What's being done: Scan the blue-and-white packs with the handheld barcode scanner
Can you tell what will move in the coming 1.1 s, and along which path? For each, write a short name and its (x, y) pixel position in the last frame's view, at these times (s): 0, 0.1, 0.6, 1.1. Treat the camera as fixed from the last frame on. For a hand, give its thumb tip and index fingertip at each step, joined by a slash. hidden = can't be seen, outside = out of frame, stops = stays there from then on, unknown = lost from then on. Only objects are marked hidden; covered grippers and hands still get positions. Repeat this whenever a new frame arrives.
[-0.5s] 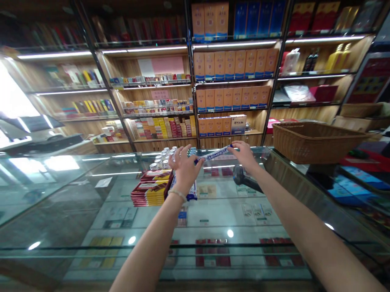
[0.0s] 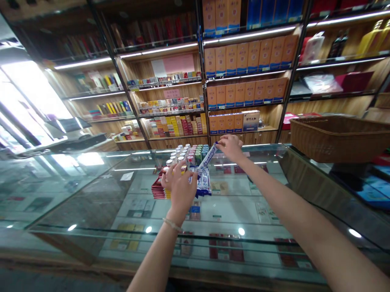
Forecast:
blue-and-white pack: (207, 161) (204, 163) (195, 173) (192, 177)
left hand: (195, 172)/(196, 177) (193, 177)/(194, 183) (191, 188)/(190, 192) (189, 191)/(190, 192)
right hand: (216, 144)/(216, 145) (210, 147)/(211, 148) (197, 160)/(199, 162) (195, 166)/(197, 167)

